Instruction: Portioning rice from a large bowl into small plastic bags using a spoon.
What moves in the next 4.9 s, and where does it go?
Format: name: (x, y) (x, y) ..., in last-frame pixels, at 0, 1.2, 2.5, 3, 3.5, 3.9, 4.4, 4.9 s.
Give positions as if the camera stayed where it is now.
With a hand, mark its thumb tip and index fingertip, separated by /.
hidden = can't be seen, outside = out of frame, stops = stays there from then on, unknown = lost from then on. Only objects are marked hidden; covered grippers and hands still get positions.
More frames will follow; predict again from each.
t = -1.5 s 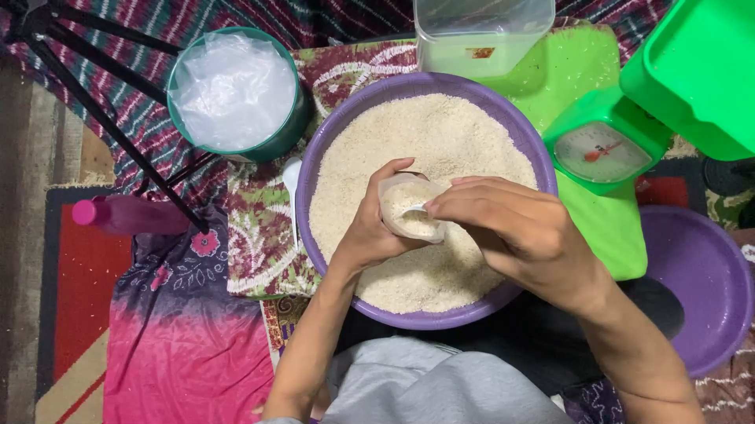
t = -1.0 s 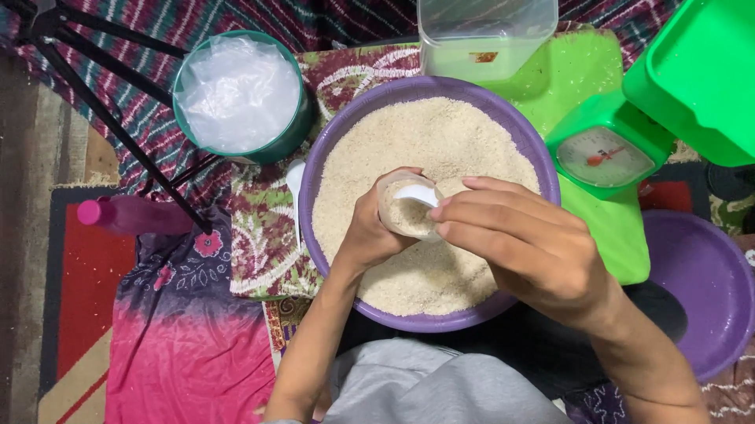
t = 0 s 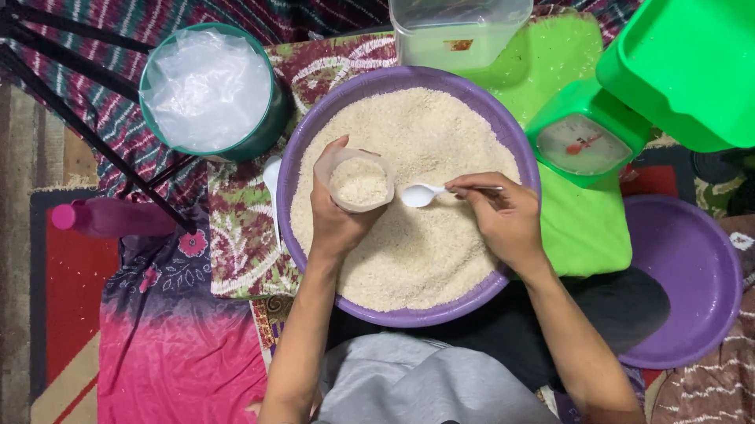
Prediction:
small clear plastic bag of rice: (357, 183) (351, 183) (366, 187) (354, 181) (355, 181) (360, 185) (377, 192) (376, 191)
white plastic spoon: (446, 191) (491, 179) (484, 204) (458, 218) (472, 211) (483, 207) (474, 207) (473, 204)
left hand: (393, 197)/(341, 138) (396, 195)/(354, 154) (404, 207)/(350, 147) (399, 198)/(341, 149) (399, 199)/(340, 148) (401, 202)/(344, 147) (413, 222)/(360, 152) (412, 217)/(360, 151)
right hand: (457, 187)/(458, 186) (510, 181)/(514, 185) (500, 194)/(505, 193) (472, 214)/(472, 223) (484, 204)/(486, 202) (502, 194)/(508, 193) (487, 195)/(495, 192) (488, 191)/(494, 188)

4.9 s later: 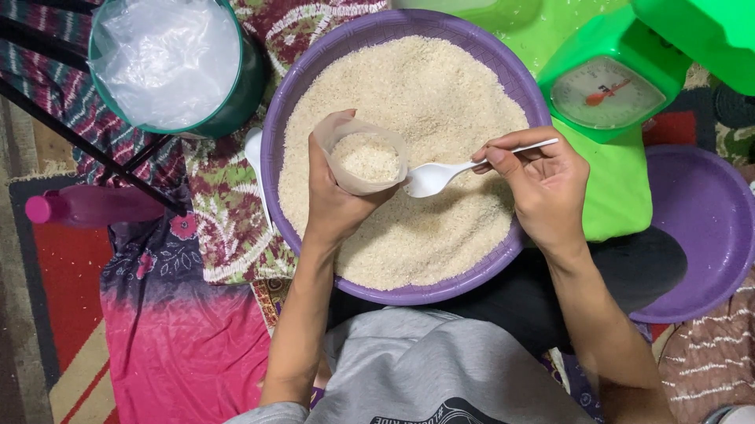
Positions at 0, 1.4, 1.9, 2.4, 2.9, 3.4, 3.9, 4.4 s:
small clear plastic bag of rice: (365, 157) (370, 153) (368, 153) (373, 155) (367, 154) (365, 159) (368, 161) (372, 175)
white plastic spoon: (474, 165) (478, 162) (467, 168) (474, 164) (475, 162) (462, 180) (472, 171) (503, 156)
left hand: (407, 184)/(343, 112) (415, 184)/(350, 111) (414, 185)/(348, 109) (414, 185)/(352, 111) (414, 186)/(349, 109) (404, 183)/(339, 115) (406, 187)/(342, 116) (415, 196)/(361, 123)
right hand: (490, 150)/(498, 145) (496, 147)/(505, 143) (480, 154)/(488, 150) (489, 151)/(497, 146) (493, 147)/(500, 143) (482, 178)/(489, 181) (491, 162)/(498, 162) (541, 149)/(550, 135)

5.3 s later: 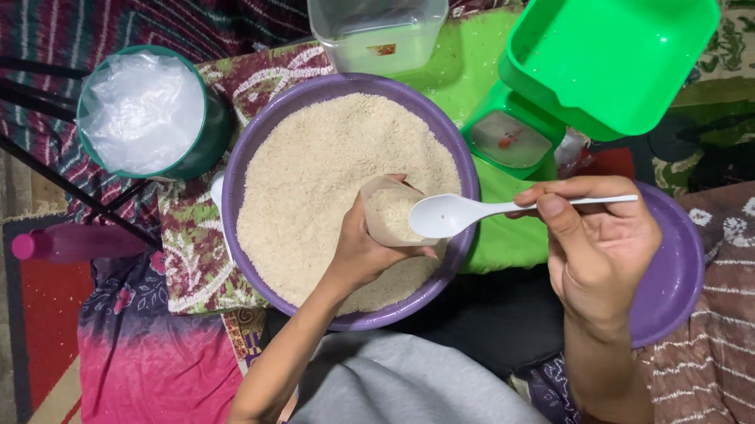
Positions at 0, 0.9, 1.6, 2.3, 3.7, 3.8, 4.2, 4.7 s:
small clear plastic bag of rice: (395, 213) (519, 160) (256, 189) (233, 201) (206, 191) (199, 198) (220, 200) (223, 200)
white plastic spoon: (510, 207) (684, 95) (421, 149) (362, 226) (331, 199) (332, 220) (377, 189) (359, 187)
left hand: (431, 259)/(403, 179) (537, 195)/(529, 131) (311, 194)/(256, 170) (277, 200)/(226, 185) (254, 168)/(192, 165) (247, 173)/(188, 172) (263, 181)/(201, 181) (269, 183)/(203, 180)
right hand: (548, 206)/(565, 191) (724, 103)/(752, 95) (438, 161)/(424, 162) (375, 226)/(372, 219) (357, 216)/(332, 221) (361, 234)/(332, 240) (395, 183)/(385, 177) (372, 181)/(363, 177)

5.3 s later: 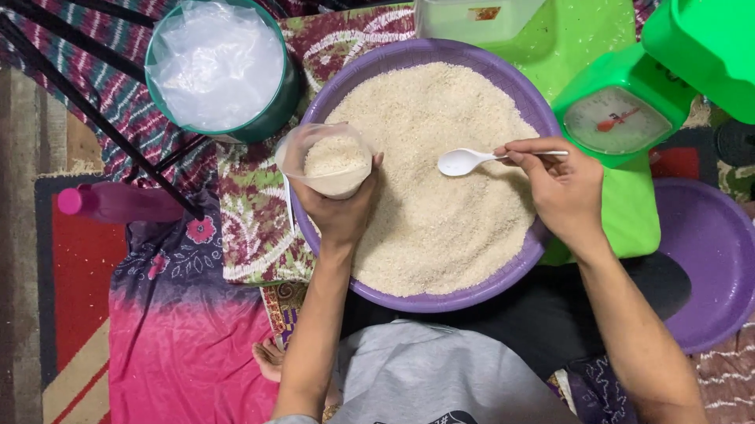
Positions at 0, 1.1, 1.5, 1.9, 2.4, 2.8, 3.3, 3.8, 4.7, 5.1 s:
small clear plastic bag of rice: (330, 160) (345, 166) (351, 168) (352, 168) (382, 175) (390, 181) (390, 180) (387, 178) (386, 180) (356, 173)
white plastic spoon: (493, 157) (489, 194) (485, 193) (496, 183) (485, 135) (415, 177) (401, 177) (406, 180) (410, 161) (512, 160)
left hand: (382, 149)/(314, 133) (387, 168)/(307, 134) (389, 170)/(314, 136) (385, 172)/(318, 133) (417, 200)/(373, 134) (423, 204)/(378, 136) (421, 207)/(379, 138) (423, 205)/(377, 135) (423, 206)/(376, 139) (395, 179)/(334, 132)
right hand: (514, 152)/(512, 147) (518, 184)/(514, 182) (514, 180)/(509, 178) (529, 170)/(527, 168) (514, 127)/(521, 110) (460, 225)/(432, 201) (445, 227)/(411, 201) (450, 220)/(416, 192) (457, 204)/(427, 179) (530, 146)/(525, 148)

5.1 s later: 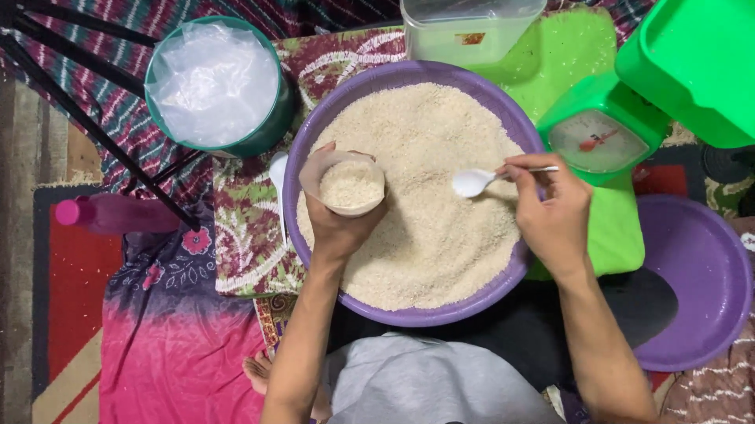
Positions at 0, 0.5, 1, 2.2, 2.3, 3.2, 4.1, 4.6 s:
small clear plastic bag of rice: (347, 184) (350, 182) (348, 178) (315, 173) (318, 174) (340, 173) stops
white plastic spoon: (498, 175) (470, 190) (478, 186) (418, 200) (450, 163) (470, 126) (463, 191) (461, 166)
left hand: (385, 191)/(326, 144) (388, 189)/(327, 142) (385, 187)/(325, 140) (358, 166)/(283, 144) (362, 166)/(290, 144) (378, 169)/(312, 138) (374, 170)/(314, 142) (371, 180)/(310, 144)
right hand: (515, 163)/(510, 164) (492, 175)/(490, 174) (504, 173)/(504, 170) (444, 200)/(432, 197) (468, 161)/(462, 160) (490, 122)/(487, 114) (483, 189)/(477, 185) (480, 163)/(476, 158)

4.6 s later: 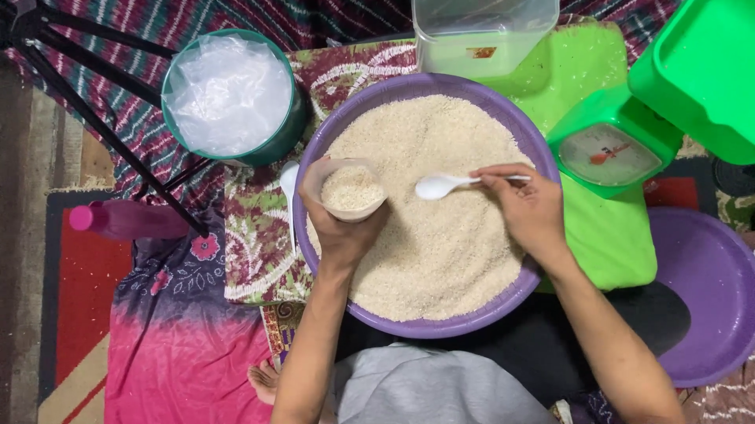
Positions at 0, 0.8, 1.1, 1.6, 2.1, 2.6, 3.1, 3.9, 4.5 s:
small clear plastic bag of rice: (348, 190) (353, 191) (356, 192) (354, 194) (356, 193) (375, 197) (385, 210) (385, 211) (390, 208)
white plastic spoon: (467, 180) (460, 222) (484, 219) (493, 199) (483, 196) (521, 174) (412, 235) (394, 210) (405, 220)
left hand: (379, 194)/(319, 160) (384, 194)/(321, 162) (389, 195)/(325, 162) (390, 196)/(327, 164) (390, 199)/(328, 163) (412, 219)/(355, 160) (420, 239)/(372, 166) (419, 240)/(377, 170) (419, 237)/(378, 165)
right hand: (486, 177)/(482, 173) (467, 222)/(459, 219) (499, 217)/(497, 211) (521, 194)/(521, 188) (513, 190)/(511, 185) (559, 170)/(559, 157) (455, 299)/(422, 269) (432, 261)/(401, 237) (441, 256)/(415, 239)

